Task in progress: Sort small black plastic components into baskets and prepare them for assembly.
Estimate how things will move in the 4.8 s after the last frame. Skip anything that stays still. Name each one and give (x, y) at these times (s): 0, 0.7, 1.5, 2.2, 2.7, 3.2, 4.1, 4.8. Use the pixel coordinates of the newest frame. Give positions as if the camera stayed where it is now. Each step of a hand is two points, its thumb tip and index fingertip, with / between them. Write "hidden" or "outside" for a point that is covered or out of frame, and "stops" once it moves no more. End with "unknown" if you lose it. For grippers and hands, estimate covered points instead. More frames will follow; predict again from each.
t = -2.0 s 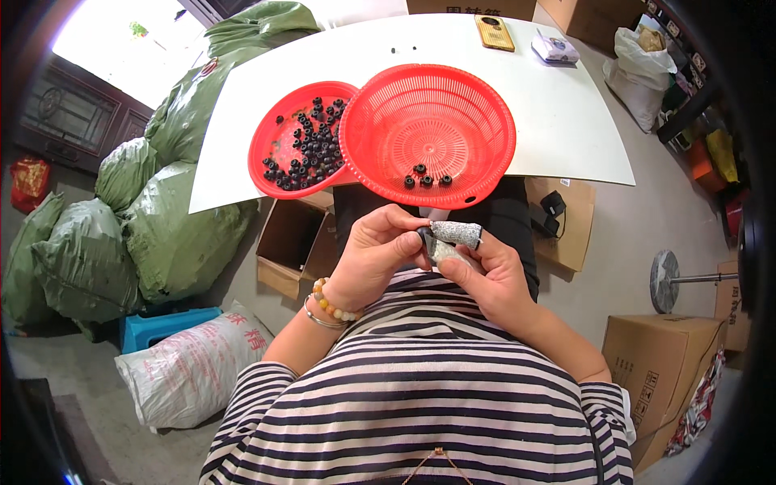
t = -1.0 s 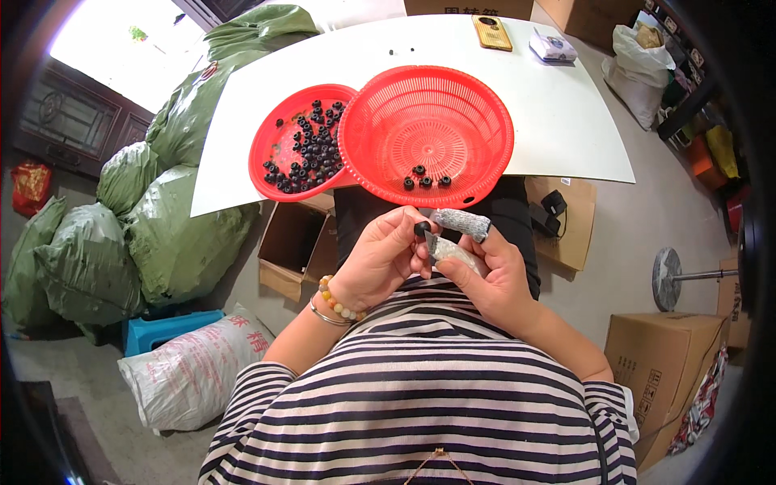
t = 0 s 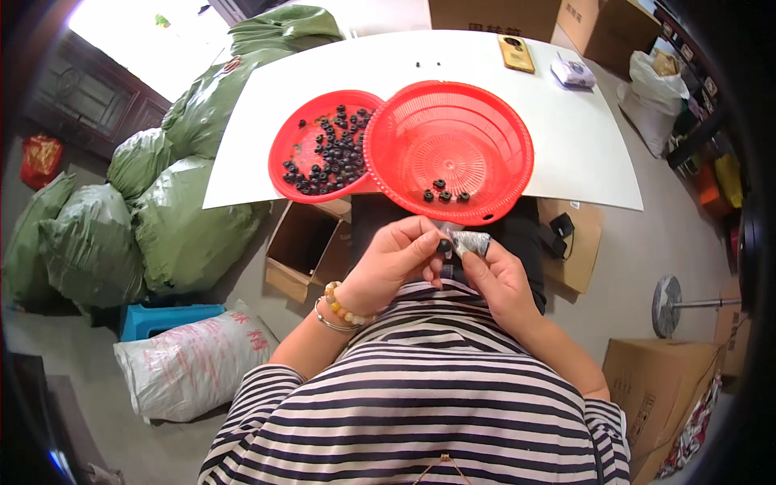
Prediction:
small knife with cloth-wrapped handle: (461, 250) (447, 263) (440, 271) (439, 269) (453, 255) (460, 265) (457, 268) (469, 249)
small black plastic cap: (439, 184) (439, 184) hidden hidden (409, 211) (435, 250) (437, 251) (447, 258)
left hand: (429, 229)/(438, 241) (305, 150)/(302, 150) (439, 182)/(437, 181) (449, 171)/(447, 164) (408, 222)/(412, 205) (427, 253)/(433, 241) (433, 257)/(437, 246) (437, 252)/(447, 252)
right hand: (468, 258)/(453, 248) (451, 273)/(440, 261) (445, 278)/(432, 268) (446, 276)/(434, 268) (457, 265)/(444, 251) (461, 284)/(454, 254) (460, 281)/(450, 252) (470, 262)/(459, 234)

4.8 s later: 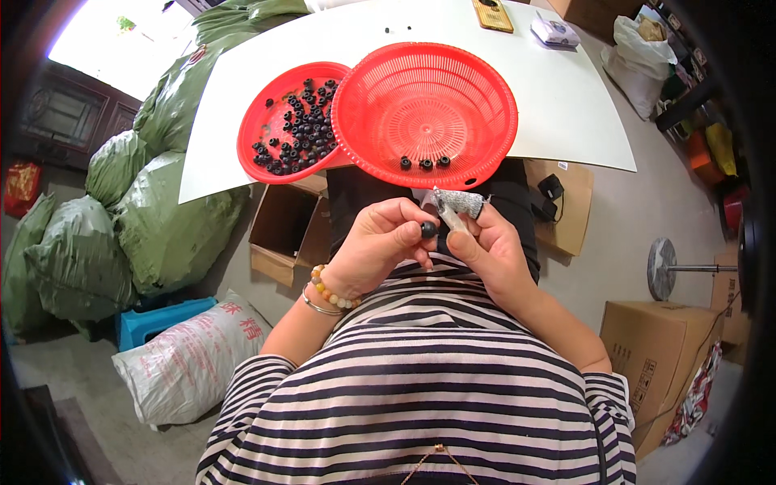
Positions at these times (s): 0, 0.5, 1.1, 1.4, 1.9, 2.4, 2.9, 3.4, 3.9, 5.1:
small knife with cloth-wrapped handle: (451, 218) (451, 210) (440, 218) (440, 221) (438, 225) (452, 217) (454, 213) (443, 239) (445, 239) (447, 233)
small black plastic cap: (426, 164) (426, 164) (426, 164) (426, 164) (422, 167) (417, 172) (412, 177) (419, 214) stops
left hand: (417, 224)/(428, 223) (417, 226)/(426, 223) (294, 149)/(291, 146) (296, 142)/(294, 139) (424, 159)/(426, 146) (428, 164)/(422, 155) (412, 188)/(409, 170) (411, 217)/(417, 204) (416, 219)/(422, 207) (421, 221)/(422, 208)
right hand: (453, 234)/(440, 203) (451, 222)/(438, 202) (443, 233)/(434, 214) (440, 231)/(431, 214) (439, 240)/(428, 220) (452, 228)/(439, 205) (463, 227)/(449, 203) (444, 254)/(439, 217) (446, 254)/(439, 218) (450, 245)/(439, 214)

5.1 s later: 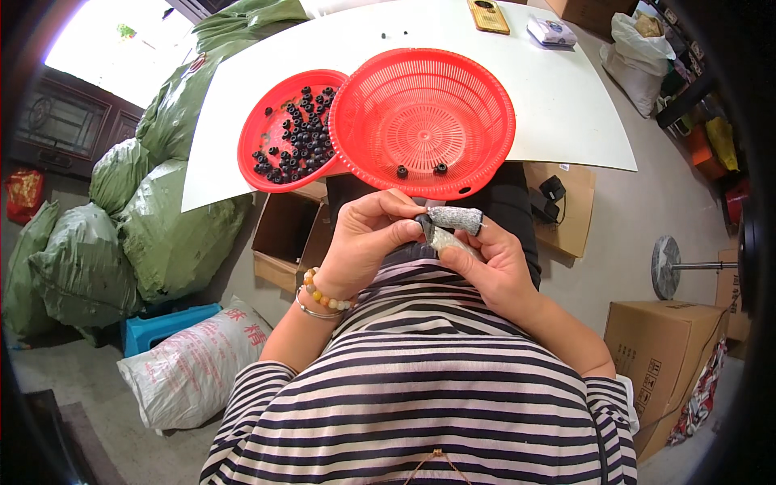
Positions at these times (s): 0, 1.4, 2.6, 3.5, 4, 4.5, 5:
small knife with cloth-wrapped handle: (444, 240) (443, 229) (490, 198) (454, 217) (439, 236) stops
small black plastic cap: (401, 171) (401, 171) hidden (410, 204) (414, 216) (417, 222) (416, 224)
left hand: (418, 229)/(419, 215) (273, 145)/(272, 144) (407, 171)/(410, 161) (403, 202)/(412, 195) (398, 209)/(411, 208) (401, 211)/(411, 212) (400, 210)/(408, 217)
right hand: (447, 252)/(436, 221) (440, 244)/(429, 215) (475, 201)/(461, 197) (461, 234)/(447, 209) (445, 252)/(437, 222) (445, 256)/(436, 225) (449, 254)/(433, 228)

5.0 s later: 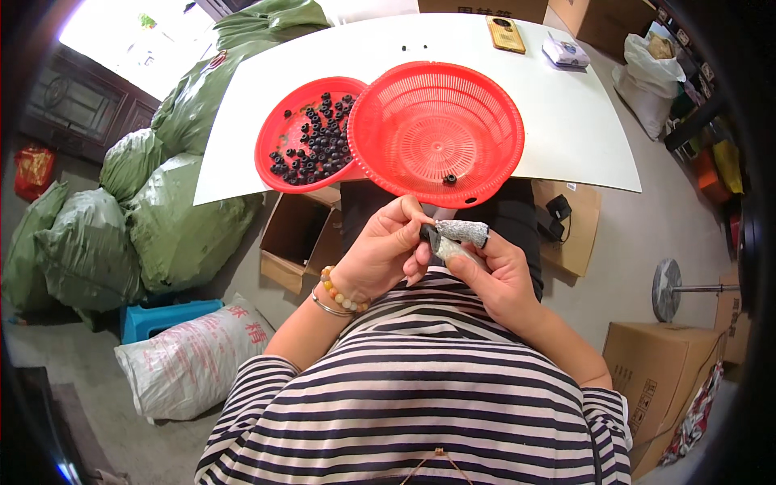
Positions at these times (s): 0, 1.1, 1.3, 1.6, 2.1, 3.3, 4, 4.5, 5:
small knife with cloth-wrapped handle: (446, 249) (455, 229) (461, 224) (447, 251) (446, 250) (449, 244) (449, 245) (447, 243) (463, 229)
small black plastic cap: (427, 232) (442, 248) (436, 239) (426, 227) (424, 230) (428, 224) stops
left hand: (413, 217)/(420, 224) (433, 228)/(440, 236) (424, 222)/(434, 232) (414, 211)/(424, 222) (413, 213)/(423, 222) (416, 217)/(424, 215) (418, 226)/(424, 217) (417, 222)/(421, 217) (416, 219)/(423, 214)
right hand: (456, 261)/(443, 236) (458, 243)/(448, 214) (469, 240)/(456, 216) (453, 264)/(446, 232) (450, 264)/(442, 234) (457, 257)/(447, 229) (458, 256)/(444, 234) (455, 253)/(440, 230) (473, 240)/(456, 228)

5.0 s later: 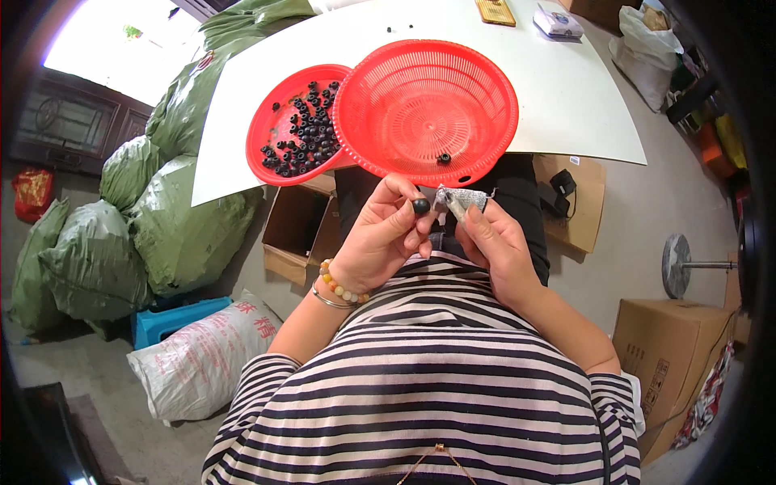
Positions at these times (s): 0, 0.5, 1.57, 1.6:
small knife with cloth-wrapped handle: (457, 210) (454, 204) (438, 237) (437, 238)
left hand: (406, 203)/(413, 197) (411, 200)/(424, 205) (404, 192)/(428, 213) (404, 193)/(427, 214)
right hand: (468, 221)/(450, 210) (464, 214)/(446, 197) (447, 250)/(436, 221) (447, 250)/(436, 221)

